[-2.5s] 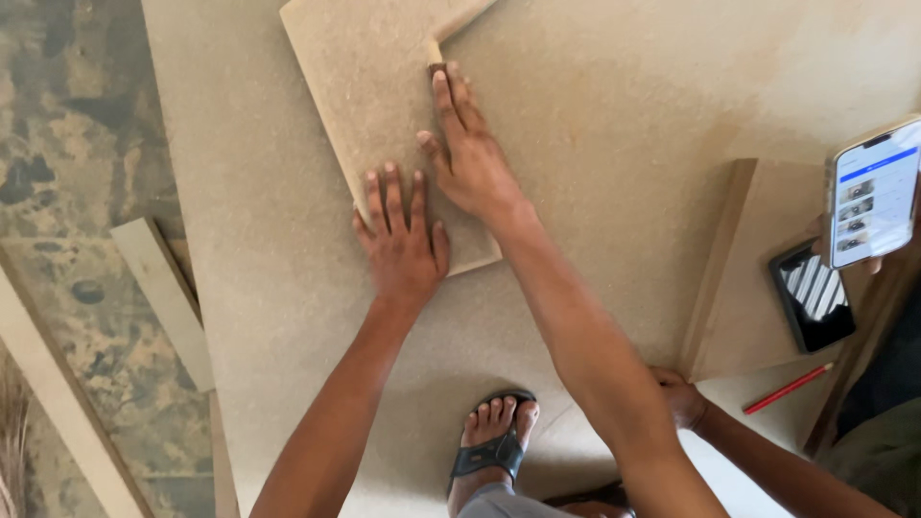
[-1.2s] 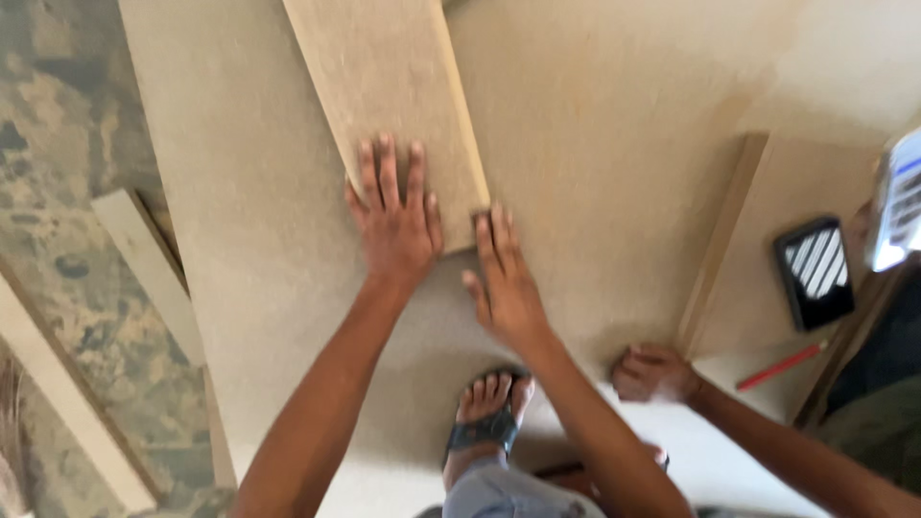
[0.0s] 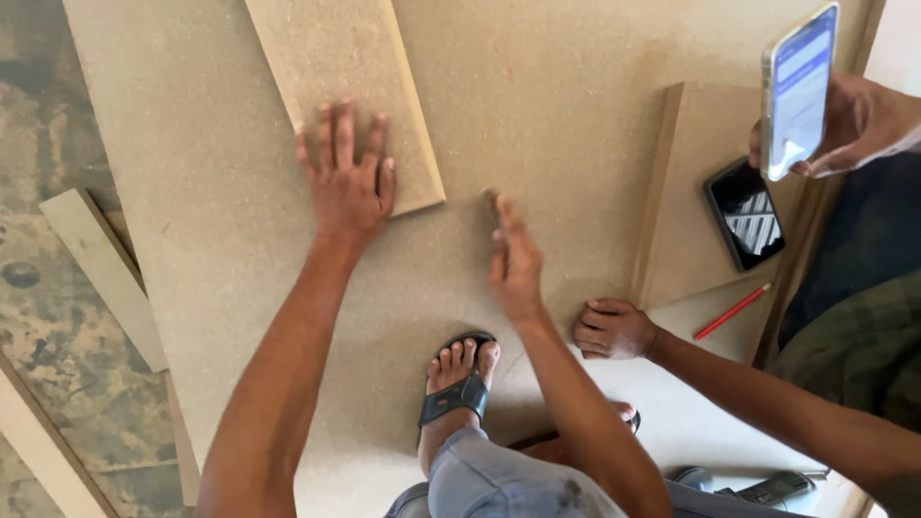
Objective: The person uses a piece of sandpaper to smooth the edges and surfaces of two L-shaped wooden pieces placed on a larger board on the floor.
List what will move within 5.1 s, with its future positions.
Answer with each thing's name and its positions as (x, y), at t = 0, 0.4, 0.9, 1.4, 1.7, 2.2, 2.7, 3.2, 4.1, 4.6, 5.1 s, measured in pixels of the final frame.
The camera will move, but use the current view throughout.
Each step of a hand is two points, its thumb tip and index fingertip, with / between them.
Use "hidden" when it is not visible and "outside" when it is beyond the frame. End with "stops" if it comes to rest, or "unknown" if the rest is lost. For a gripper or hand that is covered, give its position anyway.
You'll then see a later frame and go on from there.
L-shaped wooden piece: (328, 43) (321, 23) (350, 78) (397, 210) (392, 205) (383, 183) (388, 181) (397, 181) (376, 155) (386, 172) (382, 173)
folded brown sandpaper: (494, 206) (553, 215) (576, 180) (550, 151) (549, 140) (382, 135) (397, 142) (432, 106) (384, 119) (343, 34) (339, 58)
left hand: (392, 160)/(382, 116) (417, 191)/(430, 154) (487, 191)/(456, 145) (348, 181)/(304, 146) (352, 162)/(322, 122) (351, 146)/(333, 103) (353, 154)/(328, 110) (347, 146)/(321, 98) (342, 126)/(301, 85) (359, 128)/(309, 87) (353, 130)/(307, 90)
right hand: (503, 238)/(504, 198) (554, 231)/(560, 199) (580, 201)/(587, 169) (557, 170)/(560, 135) (555, 156)/(553, 123) (376, 181)/(386, 124) (385, 186)/(409, 124) (434, 111)/(427, 94) (365, 156)/(389, 88) (318, 91)/(348, 19) (330, 125)/(350, 56)

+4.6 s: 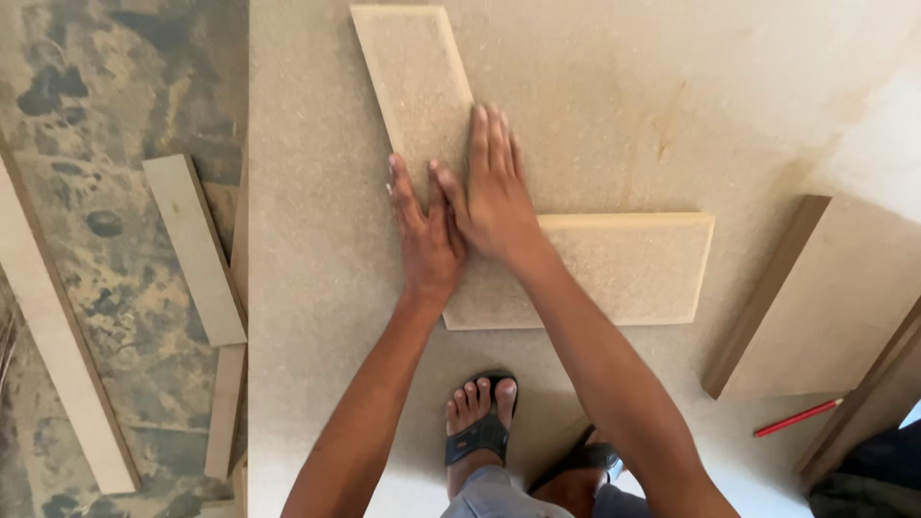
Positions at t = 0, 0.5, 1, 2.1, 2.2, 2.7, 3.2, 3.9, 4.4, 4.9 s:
L-shaped wooden piece: (475, 252) (470, 249) (475, 246) (469, 271) (469, 271) (481, 255) (479, 263) (476, 265) stops
folded brown sandpaper: (479, 125) (467, 143) (493, 200) (492, 208) (489, 191) (455, 93) (444, 47) (454, 91) (442, 25) (459, 87)
left hand: (461, 203)/(433, 162) (455, 203)/(428, 161) (448, 199)/(433, 155) (440, 163)/(421, 118) (436, 161)/(424, 115) (436, 155)/(414, 113) (428, 166)/(415, 113) (425, 156)/(404, 110) (424, 161)/(408, 110) (428, 151)/(404, 104)
right hand: (441, 168)/(486, 111) (439, 198)/(476, 141) (454, 236)/(498, 180) (466, 244)/(499, 187) (459, 222)/(490, 165) (436, 134)/(465, 71) (431, 101)/(455, 38) (435, 132)/(459, 68) (434, 79)/(455, 19) (436, 131)/(465, 68)

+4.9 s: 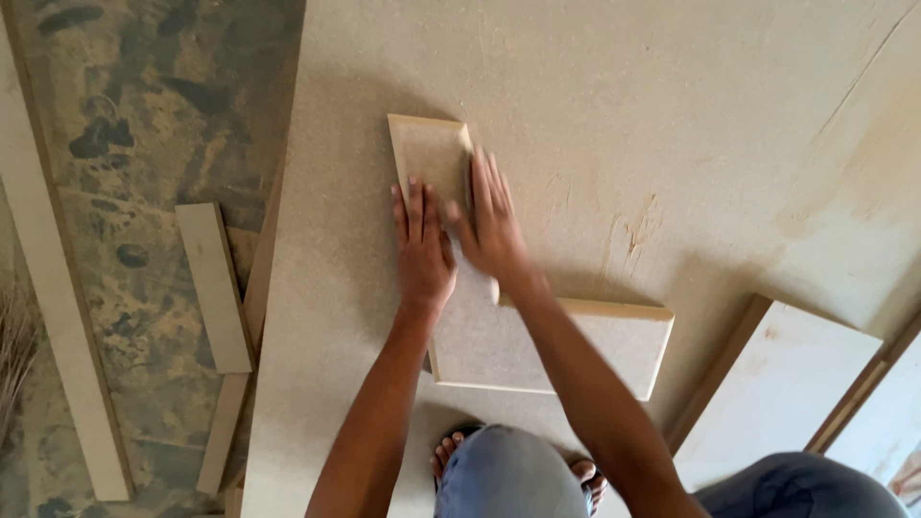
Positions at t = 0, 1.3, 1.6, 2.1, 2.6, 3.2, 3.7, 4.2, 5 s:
folded brown sandpaper: (473, 176) (471, 175) (486, 223) (479, 206) (460, 146) (495, 258) (482, 214) (494, 257) (493, 291)
right hand: (452, 209)/(480, 159) (449, 203)/(474, 149) (468, 246)/(491, 195) (459, 239)/(483, 187) (454, 185)/(469, 133) (474, 290)/(505, 241) (457, 238)/(491, 195) (470, 283)/(500, 236) (481, 326)/(508, 276)

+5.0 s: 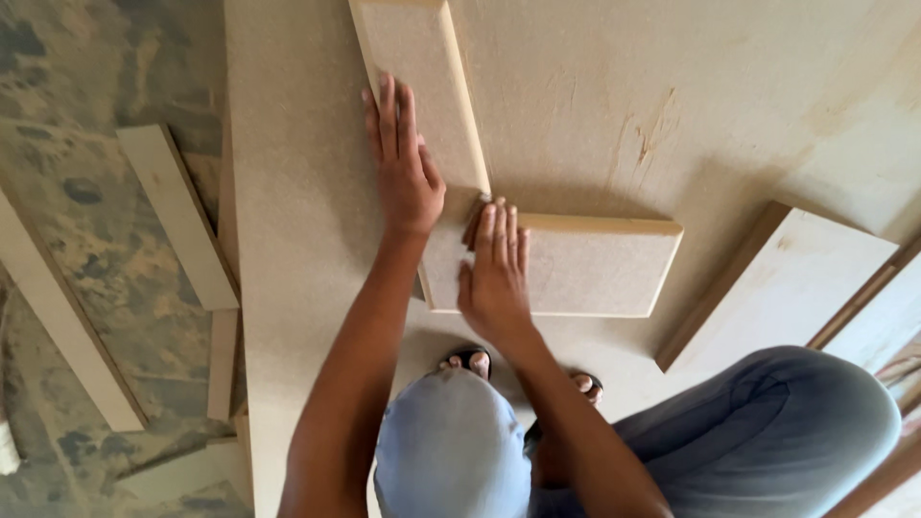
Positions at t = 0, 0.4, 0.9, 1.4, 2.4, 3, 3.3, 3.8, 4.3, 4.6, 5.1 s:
folded brown sandpaper: (478, 223) (480, 201) (454, 110) (433, 13) (460, 110) (441, 7) (449, 13) outside (474, 144) (468, 137) (505, 185)
left hand: (412, 139)/(404, 88) (414, 133)/(406, 83) (420, 137)/(399, 89) (422, 135)/(407, 90) (438, 133)/(403, 89) (416, 136)/(404, 86) (423, 134)/(406, 80) (419, 131)/(405, 77) (415, 123)/(406, 74) (412, 126)/(399, 79) (409, 114)/(398, 67)
right hand: (465, 261)/(494, 207) (447, 232)/(492, 181) (429, 149)/(463, 93) (401, 58)/outside (433, 140)/(472, 83) (417, 53)/outside (421, 65)/outside (415, 49)/outside (445, 175)/(486, 127) (439, 176)/(480, 129) (510, 206)/(510, 165)

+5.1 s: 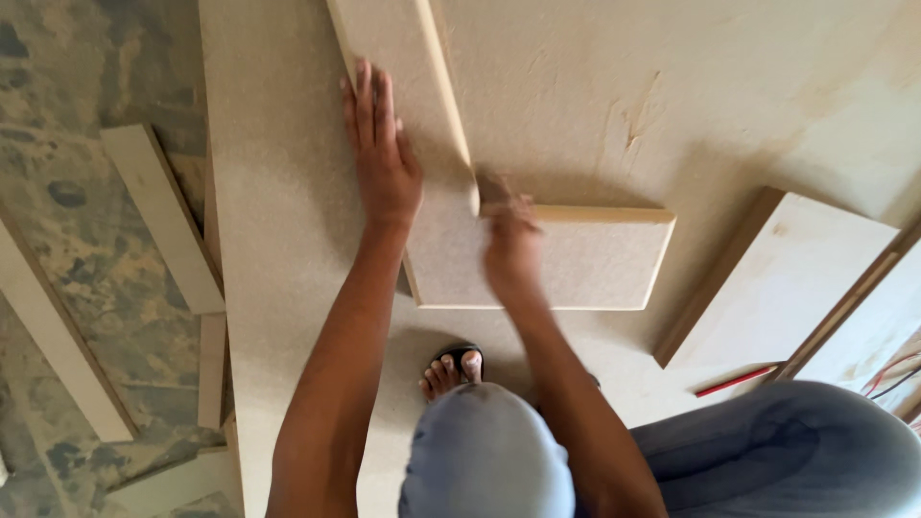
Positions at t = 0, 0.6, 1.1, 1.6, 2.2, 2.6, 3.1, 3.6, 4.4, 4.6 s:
L-shaped wooden piece: (452, 235) (449, 194) (445, 161) (454, 124) (445, 112) (444, 93) (439, 100) (446, 213) (434, 244) (435, 251)
folded brown sandpaper: (492, 191) (573, 186) (543, 229) (540, 202) (547, 172) (507, 65) (500, 62) (509, 27) (579, 39) (562, 38)
left hand: (394, 120)/(383, 73) (424, 47)/outside (440, 269)/(391, 235) (417, 210)/(379, 159) (330, 229)/(326, 168) (328, 209)/(322, 153) (325, 223)/(313, 163) (184, 398)/(241, 360) (111, 381)/(229, 343) (92, 386)/(227, 348)
right hand: (498, 212)/(497, 171) (573, 209)/(585, 176) (541, 247)/(555, 215) (548, 229)/(540, 201) (562, 183)/(543, 149) (542, 121)/(500, 67) (545, 107)/(489, 64) (537, 76)/(514, 20) (581, 107)/(581, 39) (573, 108)/(560, 41)

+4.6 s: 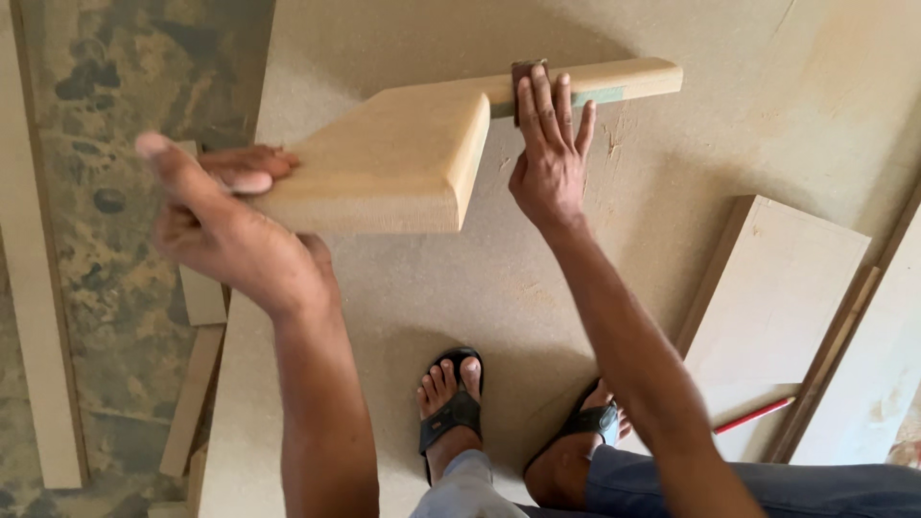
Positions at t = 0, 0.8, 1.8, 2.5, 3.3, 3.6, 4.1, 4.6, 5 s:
L-shaped wooden piece: (443, 115) (438, 117) (440, 68) (441, 59) (447, 72) (445, 64) (431, 79) (435, 53) (425, 69)
folded brown sandpaper: (530, 83) (527, 71) (504, 62) (524, 16) (504, 26) (535, 10) (529, 19) outside (499, 16)
left hand: (148, 159)/(254, 200) (119, 140)/(227, 182) (346, 238)/(363, 153) (377, 203)/(380, 129) (397, 183)/(392, 121) (391, 190)/(387, 124) (381, 208)/(376, 135) (382, 199)/(375, 123) (380, 199)/(367, 127)
right hand: (543, 142)/(528, 81) (550, 128)/(522, 65) (503, 91)/(495, 54) (544, 88)/(528, 8) (527, 97)/(497, 34) (535, 95)/(528, 21) (530, 103)/(520, 22) (526, 68)/(489, 3) (521, 91)/(495, 35)

